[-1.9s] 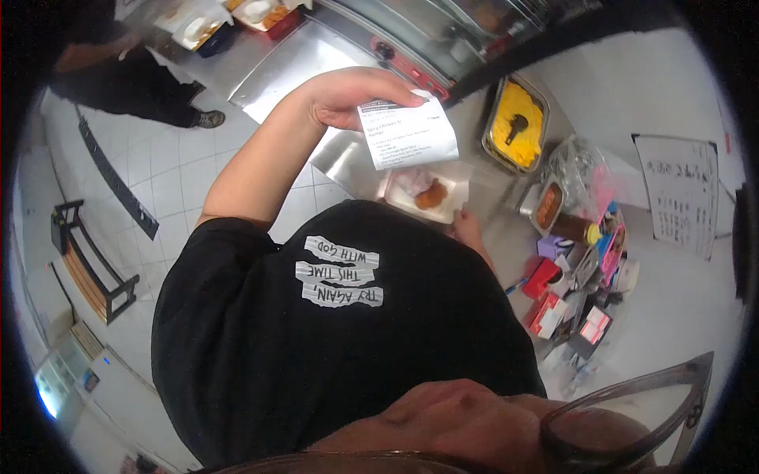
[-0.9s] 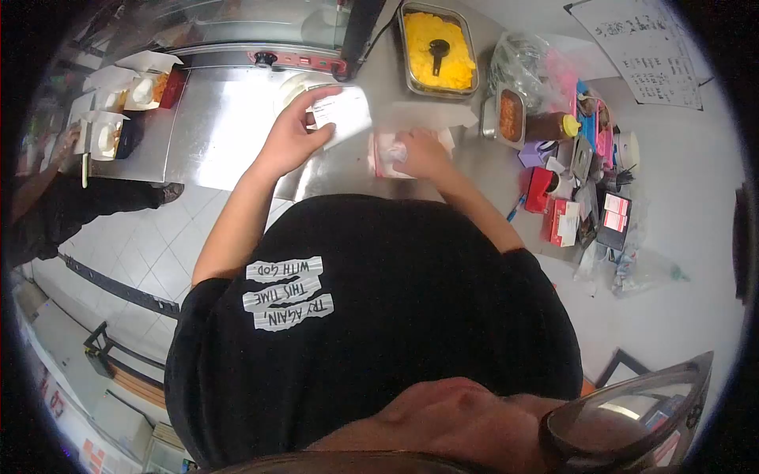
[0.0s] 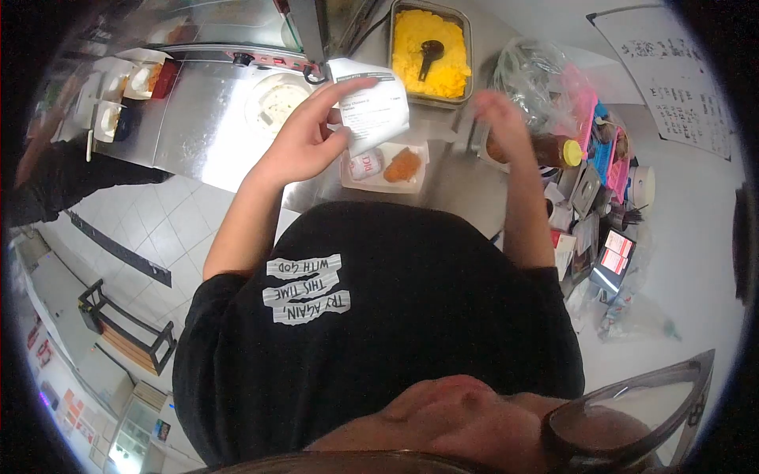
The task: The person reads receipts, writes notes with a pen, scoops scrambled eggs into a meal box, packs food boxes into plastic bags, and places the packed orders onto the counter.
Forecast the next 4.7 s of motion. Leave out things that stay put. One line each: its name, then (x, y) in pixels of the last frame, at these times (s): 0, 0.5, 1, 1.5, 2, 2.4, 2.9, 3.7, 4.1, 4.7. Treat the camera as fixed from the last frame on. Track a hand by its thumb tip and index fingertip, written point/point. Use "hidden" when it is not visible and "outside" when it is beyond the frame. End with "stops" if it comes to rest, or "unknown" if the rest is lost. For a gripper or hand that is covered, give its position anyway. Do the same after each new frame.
white printed order receipt: (371, 105) (365, 109) (350, 123) (339, 146) (319, 181) (290, 197) (317, 180) (298, 185) (258, 197) (458, 221)
small green seasoning packet: hidden hidden hidden hidden hidden hidden hidden (567, 87) (474, 180) (421, 186)
left hand: (341, 133)/(370, 84) (318, 151)/(357, 87) (305, 165)/(344, 103) (285, 202)/(326, 125) (268, 227)/(310, 153) (245, 234)/(280, 170) (266, 227)/(311, 151) (252, 231)/(285, 156) (220, 233)/(241, 163) (376, 238)/(460, 192)
right hand: (482, 103)/(478, 98) (528, 84)/(529, 85) (529, 92)/(534, 91) (546, 80)/(552, 77) (555, 88)/(560, 81) (556, 117)/(559, 107) (556, 75)/(560, 74) (582, 76)/(579, 82) (461, 164)/(457, 163) (481, 205)/(481, 202)

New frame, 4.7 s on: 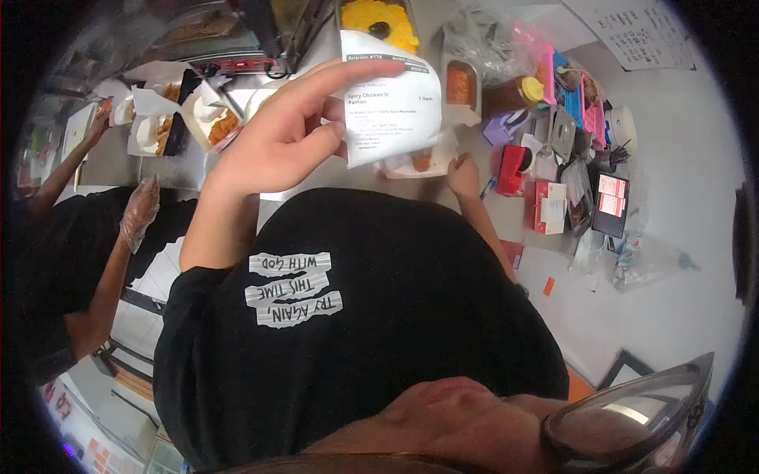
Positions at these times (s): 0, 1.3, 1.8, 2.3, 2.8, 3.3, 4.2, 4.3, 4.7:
white printed order receipt: (390, 102) (544, 137) (496, 130) (497, 131) (460, 204) (458, 209) (465, 193) stops
clear packet of orange-brown sauce: hidden hidden (590, 92) (596, 107) (448, 157) stops
blue ballpoint pen: (487, 187) (487, 187) (487, 187) (487, 187) (479, 189) (509, 222) (483, 215) stops
left hand: (317, 136)/(384, 75) (562, 150)/(561, 109) (510, 141)/(495, 107) (516, 154)/(505, 111) (466, 229)/(477, 194) (459, 218)/(468, 198) (462, 212)/(470, 184) stops
right hand: (456, 160)/(457, 160) (604, 118)/(601, 118) (583, 80)/(584, 78) (597, 111)/(597, 117) (489, 191)/(490, 200) (502, 219)/(502, 218) (472, 206)/(477, 204) stops

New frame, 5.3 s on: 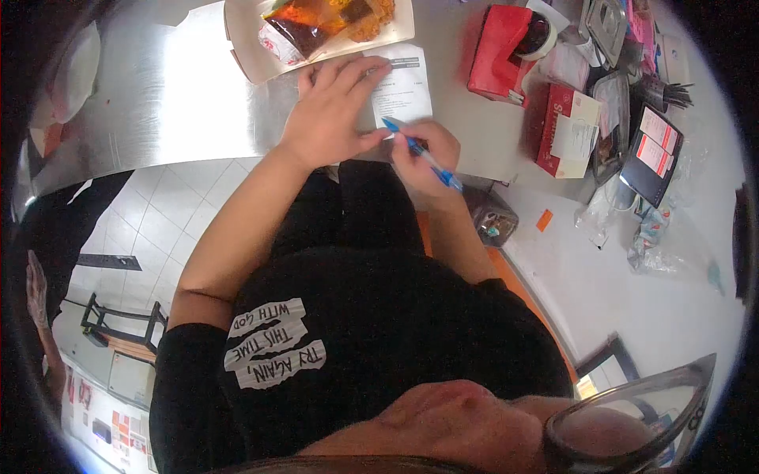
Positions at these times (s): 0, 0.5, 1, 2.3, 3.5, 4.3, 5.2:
white printed order receipt: (400, 90) (400, 91) (406, 73) (416, 74) stops
cardboard meal box with fried chicken: (320, 26) (320, 26) (320, 26) (249, 71) (268, 64) (285, 50) (264, 64)
blue ballpoint pen: (422, 154) (449, 148) (426, 64) (449, 72) stops
left hand: (378, 130)/(389, 69) (380, 130)/(391, 69) (381, 139)/(402, 91) (185, 71)/(187, 93) (253, 130)/(245, 61) (274, 112)/(267, 55) (405, 138)/(425, 102)
right hand: (397, 135)/(408, 131) (430, 127)/(441, 123) (419, 91)/(455, 52) (298, 55)/(322, 61) (524, 76)/(508, 77) (291, 103)/(286, 117) (531, 88)/(517, 78)

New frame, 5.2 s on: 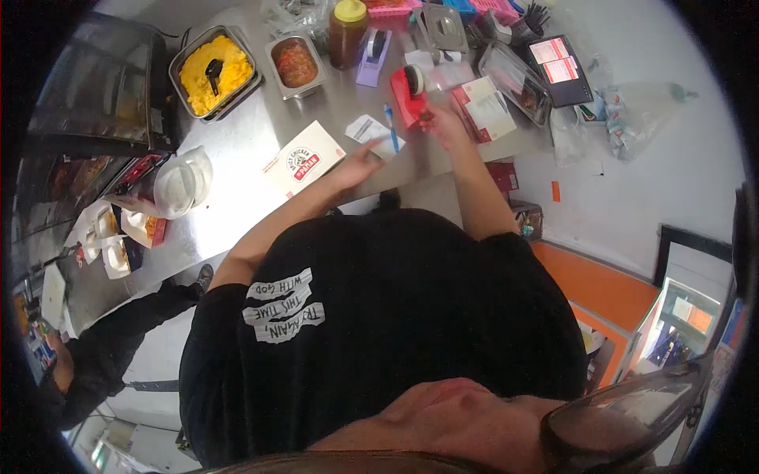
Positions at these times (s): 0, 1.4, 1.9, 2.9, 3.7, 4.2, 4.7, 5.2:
white printed order receipt: (374, 135) (300, 166) (302, 157) (294, 172) (309, 176) (311, 162) stops
cardboard meal box with fried chicken: (305, 160) (304, 157) (307, 159) (301, 160) (315, 157) (319, 152) stops
left hand: (381, 165)/(383, 146) (291, 181)/(283, 160) (291, 169)/(278, 148) (296, 187)/(273, 158) (319, 187)/(299, 158) (395, 153)/(387, 126) (405, 153)/(377, 117) unknown
right hand: (427, 105)/(420, 106) (423, 124)/(430, 129) (394, 154)/(398, 151) (294, 184)/(297, 177) (504, 89)/(506, 86) (554, 102)/(555, 105) (559, 103)/(563, 103) (551, 106)/(556, 106)

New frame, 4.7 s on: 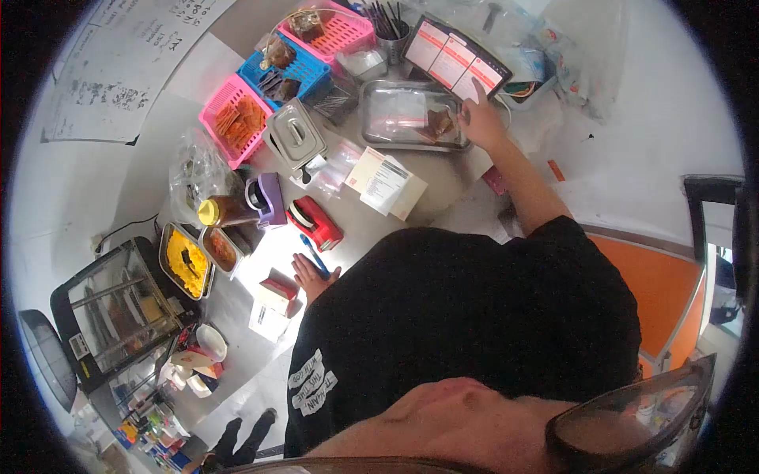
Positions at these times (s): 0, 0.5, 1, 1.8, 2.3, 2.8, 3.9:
right hand: (463, 116)/(468, 112) (459, 124)/(465, 118) (442, 120)/(448, 116) (437, 108)/(444, 103) (434, 103)/(442, 98) (430, 99)/(438, 96) (447, 108)/(451, 104)

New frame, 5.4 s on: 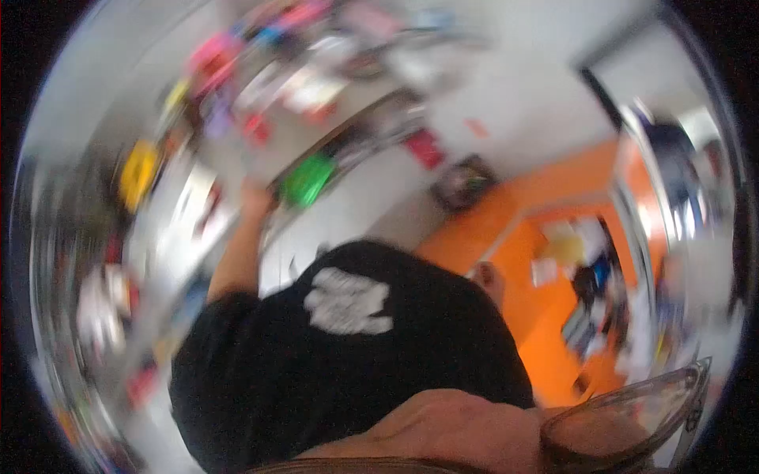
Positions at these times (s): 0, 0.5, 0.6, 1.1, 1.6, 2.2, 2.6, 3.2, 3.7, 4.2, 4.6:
translucent plastic carrier bag: hidden hidden hidden hidden (420, 69) (421, 66) (441, 47) (362, 113) (450, 187) (471, 211) (493, 249)
left hand: (274, 199)/(269, 191) (213, 222)/(191, 208) (212, 221)/(191, 208) (216, 212)/(195, 206) (265, 181)/(248, 169) (275, 179)/(263, 177) (292, 105)/(287, 103) (307, 96)/(334, 83) (343, 110)/(362, 116) (442, 173)/(454, 180) (436, 191)/(437, 198)
right hand: (476, 270)/(476, 268) (383, 184)/(386, 184) (360, 173)/(364, 172) (438, 92)/(442, 97) (441, 67)/(440, 65) (442, 53)/(441, 53) (472, 17)/(469, 16) (402, 81)/(391, 74) (508, 181)/(494, 161) (533, 224)/(525, 206) (563, 265)/(550, 252)

